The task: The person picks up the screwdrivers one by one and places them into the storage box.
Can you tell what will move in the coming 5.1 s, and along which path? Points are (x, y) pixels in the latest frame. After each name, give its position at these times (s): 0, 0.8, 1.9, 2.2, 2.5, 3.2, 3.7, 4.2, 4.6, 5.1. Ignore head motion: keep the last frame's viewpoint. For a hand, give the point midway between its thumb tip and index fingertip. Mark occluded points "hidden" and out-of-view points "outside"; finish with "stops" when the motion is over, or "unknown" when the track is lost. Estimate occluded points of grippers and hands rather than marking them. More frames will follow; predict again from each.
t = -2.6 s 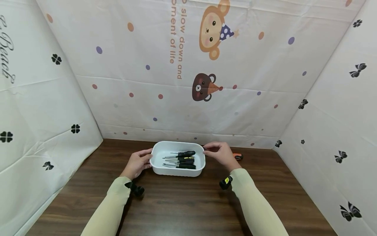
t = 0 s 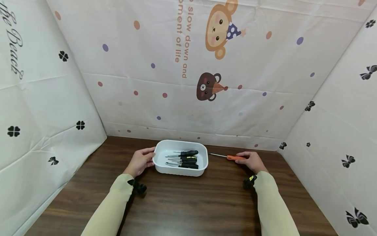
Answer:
orange-handled screwdriver: (228, 157) (230, 154) (230, 153) (229, 153) (225, 153) (218, 152) (210, 153) (205, 153) (200, 154) (193, 157)
right hand: (238, 159) (241, 157) (240, 156) (240, 155) (237, 155) (229, 154) (222, 155) (215, 155) (210, 156) (204, 158)

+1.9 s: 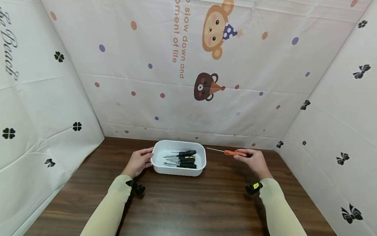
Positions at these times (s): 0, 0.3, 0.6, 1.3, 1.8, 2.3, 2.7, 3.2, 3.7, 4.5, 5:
orange-handled screwdriver: (228, 152) (226, 152) (223, 152) (216, 151) (209, 152) (203, 152) (198, 153) (191, 156) (187, 157) (182, 158) (180, 159)
right hand: (238, 155) (237, 154) (235, 154) (227, 153) (220, 155) (213, 155) (208, 155) (202, 158) (197, 159) (190, 160) (189, 162)

